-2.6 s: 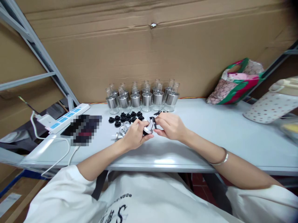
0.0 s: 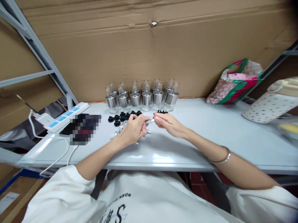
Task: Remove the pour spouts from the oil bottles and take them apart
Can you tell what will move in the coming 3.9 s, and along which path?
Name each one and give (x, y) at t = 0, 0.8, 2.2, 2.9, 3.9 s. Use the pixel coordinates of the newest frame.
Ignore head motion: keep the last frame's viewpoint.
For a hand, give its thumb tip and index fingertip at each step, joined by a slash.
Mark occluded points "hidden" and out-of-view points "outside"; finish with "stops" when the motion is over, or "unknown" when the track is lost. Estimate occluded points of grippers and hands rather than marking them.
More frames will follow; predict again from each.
left hand: (143, 125)/(150, 121) (150, 127)/(148, 118) (149, 124)/(148, 120) (145, 121)/(141, 127) (150, 116)/(143, 130)
right hand: (154, 117)/(161, 125) (176, 117)/(177, 116) (154, 121)/(154, 123) (150, 127)/(154, 132) (156, 123)/(153, 121)

